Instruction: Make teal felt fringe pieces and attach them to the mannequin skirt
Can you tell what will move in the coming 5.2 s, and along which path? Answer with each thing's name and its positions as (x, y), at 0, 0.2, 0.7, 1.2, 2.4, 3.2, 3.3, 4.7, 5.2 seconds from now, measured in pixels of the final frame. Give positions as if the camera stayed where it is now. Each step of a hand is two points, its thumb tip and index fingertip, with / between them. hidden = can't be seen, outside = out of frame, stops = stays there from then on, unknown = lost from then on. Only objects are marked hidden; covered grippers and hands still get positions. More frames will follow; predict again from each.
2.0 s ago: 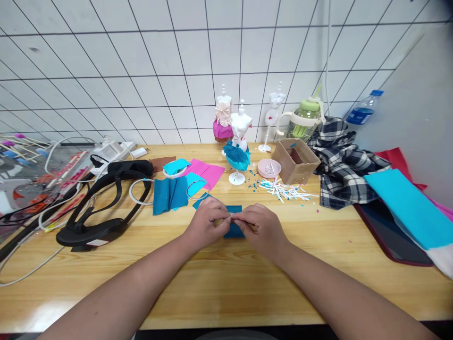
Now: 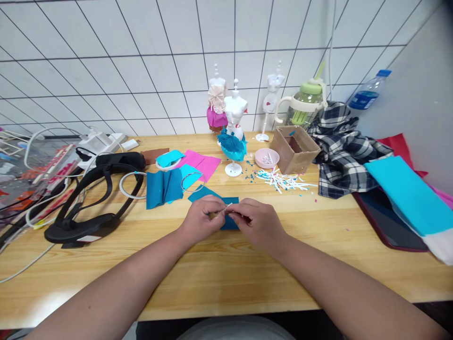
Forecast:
right hand: (233, 215)/(225, 212) (232, 215)/(225, 210) (233, 213)/(229, 211) (234, 212)/(231, 212) (233, 213)/(229, 212) (233, 214)/(230, 212) (233, 214)/(230, 212) (234, 212)/(230, 211) (234, 216)/(233, 215)

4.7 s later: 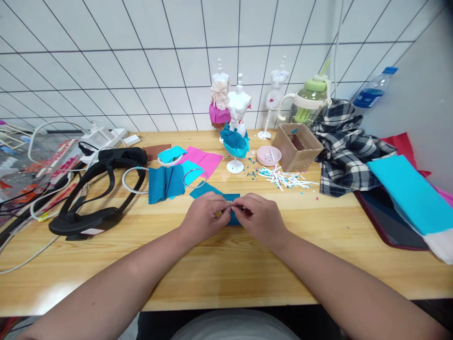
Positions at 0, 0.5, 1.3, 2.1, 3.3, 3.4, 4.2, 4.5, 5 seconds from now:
thin white tape strip: (231, 204) (233, 203) (239, 200) hidden (236, 206) (242, 201) (256, 191) stops
left hand: (230, 208)/(232, 214) (231, 210)/(234, 216) (228, 209)/(234, 215) (227, 207)/(230, 216) (227, 205)/(228, 212) (227, 201)/(229, 209) (246, 223)/(246, 214) (260, 216)/(257, 209) (239, 201)/(238, 196)
right hand: (236, 208)/(232, 207) (236, 212)/(235, 211) (245, 196)/(247, 197) (247, 203)/(235, 196) (241, 205)/(236, 209) (245, 198)/(243, 201) (261, 194)/(259, 196) (264, 193)/(263, 196) (254, 200)/(254, 199)

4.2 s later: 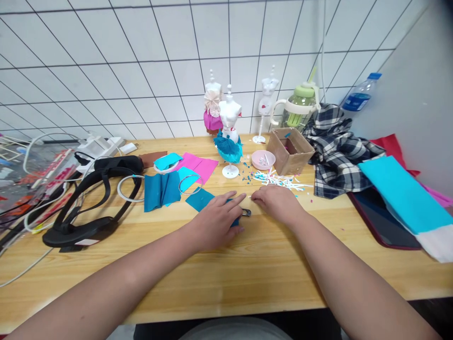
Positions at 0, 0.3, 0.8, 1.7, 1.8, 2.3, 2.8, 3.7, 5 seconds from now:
small teal felt piece: (234, 218) (233, 218) (230, 217) (233, 217) (233, 215) (229, 208) (231, 206) (233, 204) (228, 208)
small dark thread snips: (243, 212) (242, 212) (240, 211) (260, 187) (259, 187) (263, 189) stops
left hand: (241, 229)/(241, 219) (255, 221)/(252, 214) (234, 207)/(233, 201) (231, 228)/(233, 229) (231, 226)/(233, 226) (231, 227)/(231, 219) (230, 214)/(224, 214) (232, 217)/(236, 217) (225, 214)/(228, 215)
right hand: (256, 199)/(254, 201) (259, 197)/(259, 200) (249, 205)/(250, 203) (273, 184)/(273, 183) (265, 186)/(265, 181) (235, 218)/(234, 219) (235, 213)/(237, 215) (243, 209)/(240, 202) (235, 220)/(232, 213)

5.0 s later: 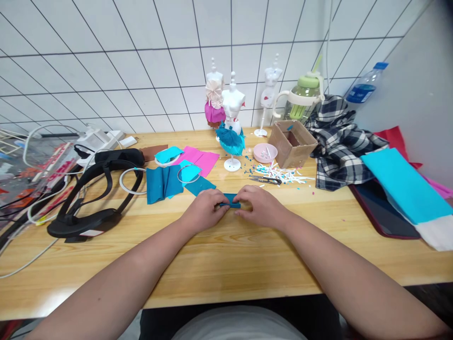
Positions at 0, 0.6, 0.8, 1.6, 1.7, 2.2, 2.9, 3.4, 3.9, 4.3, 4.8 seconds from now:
small teal felt piece: (230, 200) (232, 202) (232, 200) (231, 198) (229, 197) (229, 196) (229, 198) (232, 199) (224, 196) (227, 192) (222, 192)
left hand: (228, 206)/(230, 207) (231, 202)/(226, 204) (229, 201)/(225, 201) (228, 203)/(227, 199) (227, 203)/(226, 202) (223, 197)/(225, 193) (226, 194)/(224, 207) (226, 196)/(223, 204) (227, 199)/(222, 206) (232, 199)/(230, 200) (230, 198)/(227, 201)
right hand: (237, 211)/(234, 205) (237, 201)/(243, 208) (236, 199)/(242, 204) (235, 203)/(234, 188) (234, 204)/(233, 189) (236, 199)/(233, 192) (238, 201)/(230, 202) (231, 202)/(235, 206) (232, 201)/(231, 200) (233, 195)/(236, 197) (239, 190)/(236, 189)

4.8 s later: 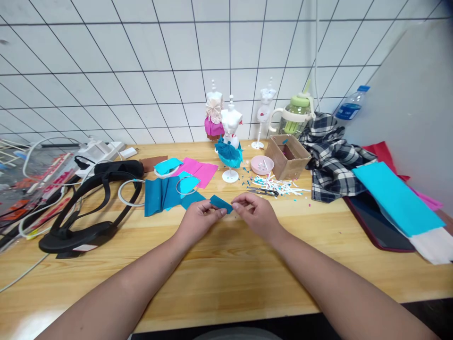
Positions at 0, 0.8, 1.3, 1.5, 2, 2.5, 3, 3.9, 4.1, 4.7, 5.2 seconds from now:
small teal felt piece: (221, 204) (210, 198) (211, 199) (212, 199) (213, 200) (215, 201) (216, 204) (219, 210) (220, 210) (216, 203) (217, 203)
small dark thread snips: (264, 192) (243, 199) (225, 212) (224, 213) (225, 211) (226, 213) (227, 215) (230, 218) (231, 219) (228, 214) (228, 213)
left hand: (229, 211)/(225, 213) (216, 203)/(211, 209) (217, 203)/(210, 211) (219, 203)/(213, 212) (221, 204)/(219, 211) (221, 208)/(212, 213) (222, 212)/(213, 215) (225, 218)/(220, 220) (225, 219)/(221, 220) (222, 211)/(212, 215) (225, 210)/(214, 214)
right hand: (237, 202)/(235, 201) (244, 202)/(242, 200) (223, 218)/(224, 223) (223, 219)/(223, 223) (223, 217)/(224, 222) (229, 213)/(231, 225) (227, 216)/(232, 226) (228, 221)/(236, 230) (229, 222)/(237, 231) (228, 219)/(236, 228) (226, 218)/(228, 225)

